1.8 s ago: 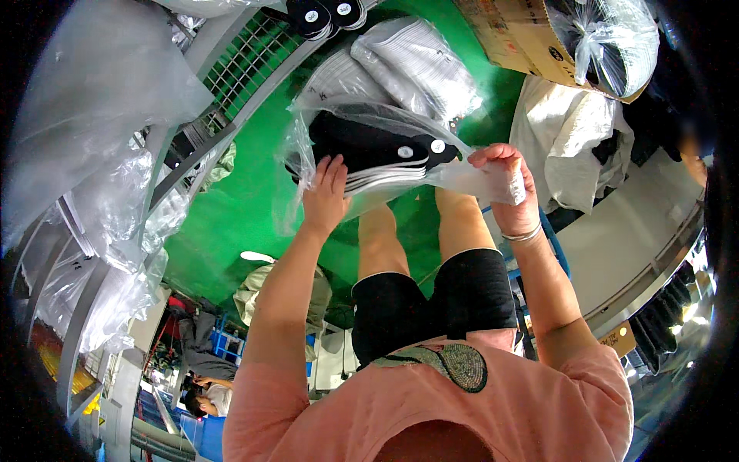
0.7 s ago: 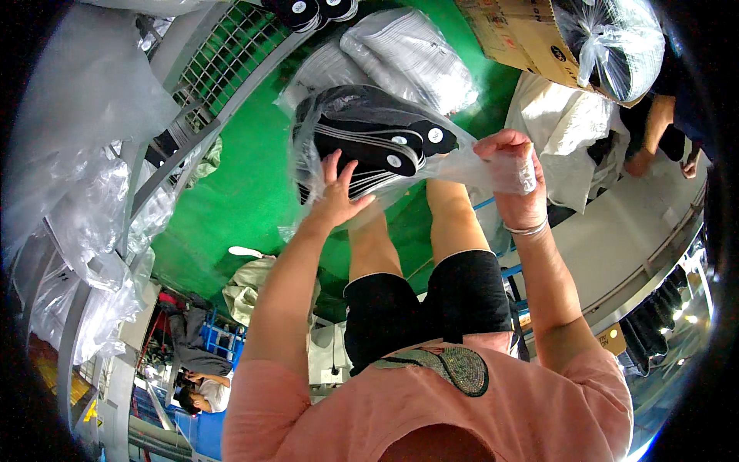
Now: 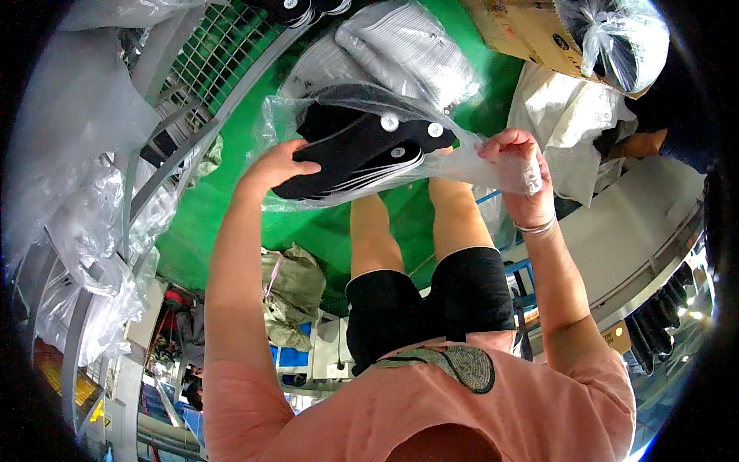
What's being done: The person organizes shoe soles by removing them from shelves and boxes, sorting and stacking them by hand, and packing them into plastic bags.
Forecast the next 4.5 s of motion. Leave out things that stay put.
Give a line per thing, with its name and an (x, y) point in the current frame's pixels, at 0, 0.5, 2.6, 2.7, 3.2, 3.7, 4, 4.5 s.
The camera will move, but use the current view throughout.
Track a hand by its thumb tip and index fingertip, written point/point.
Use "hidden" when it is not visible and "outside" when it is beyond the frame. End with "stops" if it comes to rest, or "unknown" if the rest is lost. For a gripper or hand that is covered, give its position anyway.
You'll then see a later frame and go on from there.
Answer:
open clear bag of black insoles: (369, 141) (368, 142) (370, 150) (373, 151) (377, 143) (364, 138) (353, 139) (347, 152)
small stack of black insoles: (344, 156) (358, 168) (379, 200) (381, 200) (376, 175) (356, 159) (354, 162) (359, 157)
left hand: (316, 169)/(309, 149) (346, 183)/(323, 148) (383, 215)/(365, 188) (385, 217)/(372, 193) (377, 183)/(359, 153) (321, 179)/(277, 162) (268, 205)/(260, 199) (338, 275)/(327, 267)
right hand: (537, 146)/(501, 141) (524, 145)/(490, 143) (497, 180)/(473, 172) (495, 179)/(471, 174) (487, 192)/(467, 187) (494, 141)/(473, 133) (494, 126)/(475, 123) (375, 234)/(353, 193)

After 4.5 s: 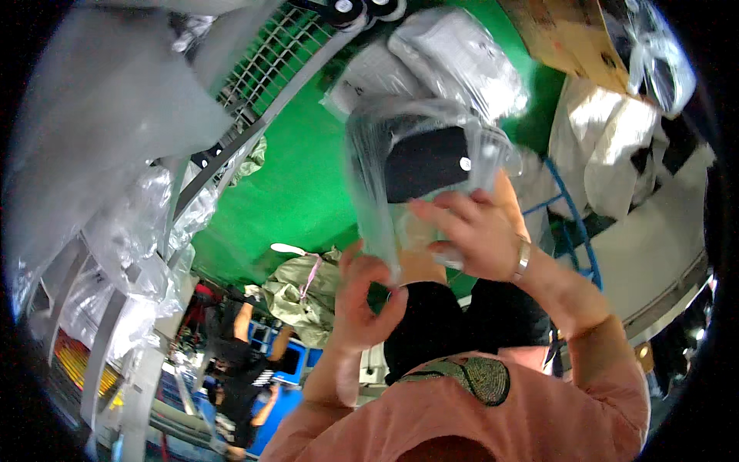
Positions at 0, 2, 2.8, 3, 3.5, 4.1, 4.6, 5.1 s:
open clear bag of black insoles: (421, 167) (250, 82) (240, 83) (239, 73) stops
clear bag of white-edged insoles: (460, 64) (460, 64) (460, 64) (460, 64) (450, 62) (459, 108) (394, 102) (397, 101)
stack of black insoles with round sticker: (385, 7) (385, 7) (385, 7) (385, 7) (385, 7) (385, 7) (385, 7) outside
left hand: (399, 289)/(391, 281) (216, 149)/(216, 140) (205, 151)/(214, 148) (221, 187)/(236, 181) (357, 110)/(350, 128) (357, 133)/(380, 125) (339, 95)/(311, 94) outside
right hand: (437, 249)/(421, 208) (228, 208)/(209, 184) (263, 164)/(249, 122) (420, 127)/(438, 114) (506, 84)/(500, 98) (488, 191)/(492, 196) (423, 180)/(428, 176) (500, 241)/(504, 229)

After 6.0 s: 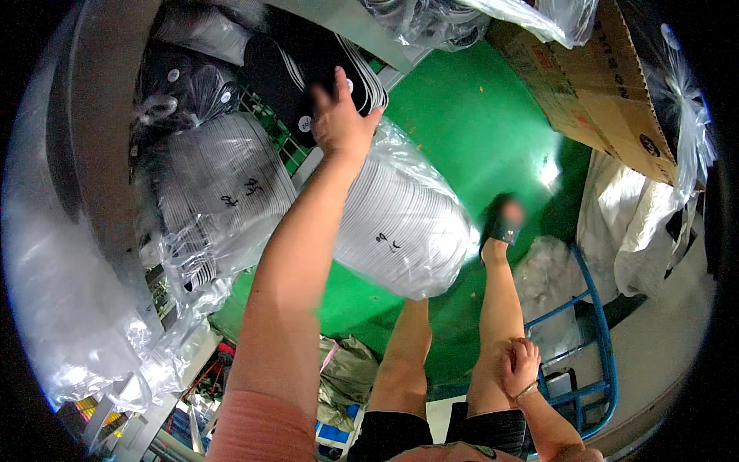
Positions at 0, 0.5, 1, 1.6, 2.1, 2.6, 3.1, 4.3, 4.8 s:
stack of black insoles with round sticker: (281, 92) (293, 92) (297, 93) (274, 121) (285, 121) (291, 131) (283, 122) (292, 117) (291, 116)
stack of black insoles with round sticker: (344, 75) (346, 68) (346, 71) (360, 71) (365, 72) (358, 73) (335, 86) (343, 76) (325, 63)
left hand: (383, 113)/(341, 68) (274, 103)/(291, 104) (305, 95)/(321, 92) (294, 138)/(263, 131) (298, 130)/(260, 132) (298, 133)/(251, 143) (271, 121)/(284, 113) (281, 118)/(298, 109) (276, 115)/(294, 107)
right hand: (510, 360)/(517, 348) (463, 191)/(471, 165) (350, 72)/(406, 68) (366, 91)/(395, 76) (373, 88)/(386, 79) (361, 101)/(384, 75) (348, 115)/(380, 72) (359, 93)/(372, 73) (343, 96)/(370, 60)

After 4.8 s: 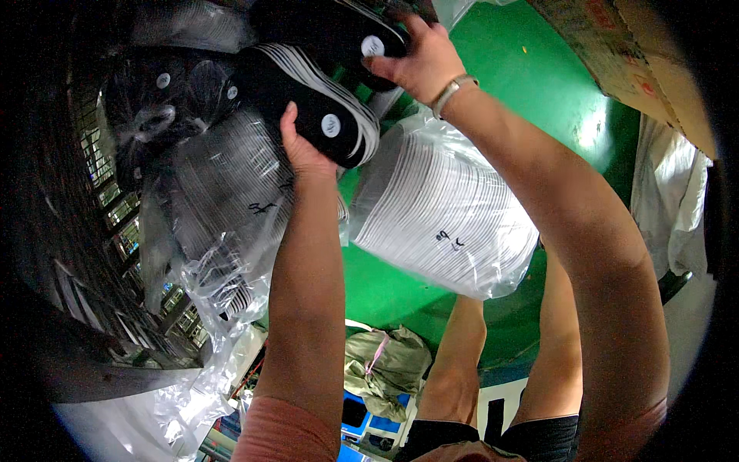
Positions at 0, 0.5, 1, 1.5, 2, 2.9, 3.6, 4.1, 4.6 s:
stack of black insoles with round sticker: (309, 104) (375, 254) (422, 274) (413, 260) (421, 253) (463, 246) (439, 229) (296, 113) (300, 96)
stack of black insoles with round sticker: (341, 32) (385, 73) (385, 73) (385, 73) (385, 73) (385, 73) (385, 73) (385, 73) (373, 47)
left hand: (290, 105)/(311, 93) (353, 306)/(394, 260) (398, 323)/(423, 285) (401, 314)/(412, 271) (430, 316)/(428, 265) (437, 281)/(398, 247) (440, 275)/(394, 245) (249, 102)/(274, 89) (256, 89)/(276, 91)
right hand: (371, 69)/(396, 24) (455, 137)/(434, 114) (456, 163)/(416, 173) (472, 236)/(456, 251) (484, 218)/(480, 226) (550, 212)/(525, 164) (504, 234)/(495, 182) (405, 65)/(452, 45) (406, 50)/(408, 58)

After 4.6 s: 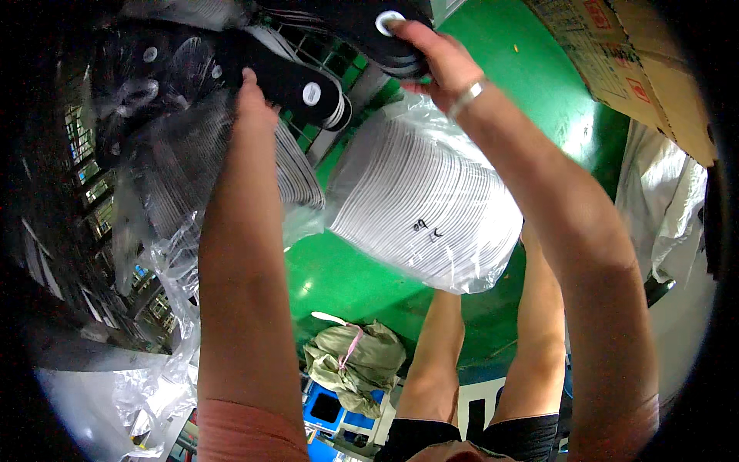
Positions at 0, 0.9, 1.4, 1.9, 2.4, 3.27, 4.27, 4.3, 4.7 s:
stack of black insoles with round sticker: (364, 25) (472, 366) (420, 218) (410, 217) (423, 207) (329, 33) (350, 57) stops
left hand: (243, 68)/(263, 72) (405, 376)/(455, 305) (392, 258)/(409, 203) (380, 250)/(378, 200) (315, 174)/(275, 128) (288, 75)/(288, 75) (384, 335)/(370, 318) (382, 343)/(370, 326) (410, 250)/(392, 212)
right hand: (398, 31)/(398, 43) (524, 401)/(525, 336) (484, 273)/(485, 213) (453, 260)/(446, 195) (503, 271)/(506, 181) (324, 11)/(345, 16) (517, 334)/(518, 323) (515, 339)/(516, 328) (523, 358)/(531, 345)

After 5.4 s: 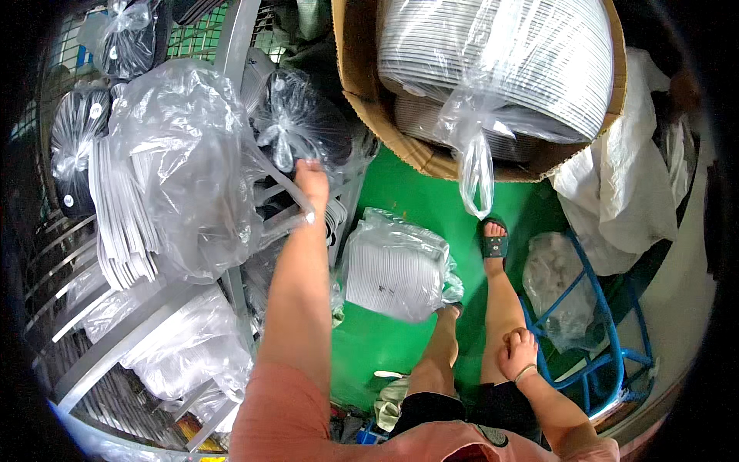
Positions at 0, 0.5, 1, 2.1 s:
knotted clear bag of black insoles: (303, 121) (318, 123) (318, 121) (310, 133)
left hand: (322, 161)/(316, 163) (341, 156)/(331, 156) (299, 131)/(279, 130) (318, 178)/(301, 169)

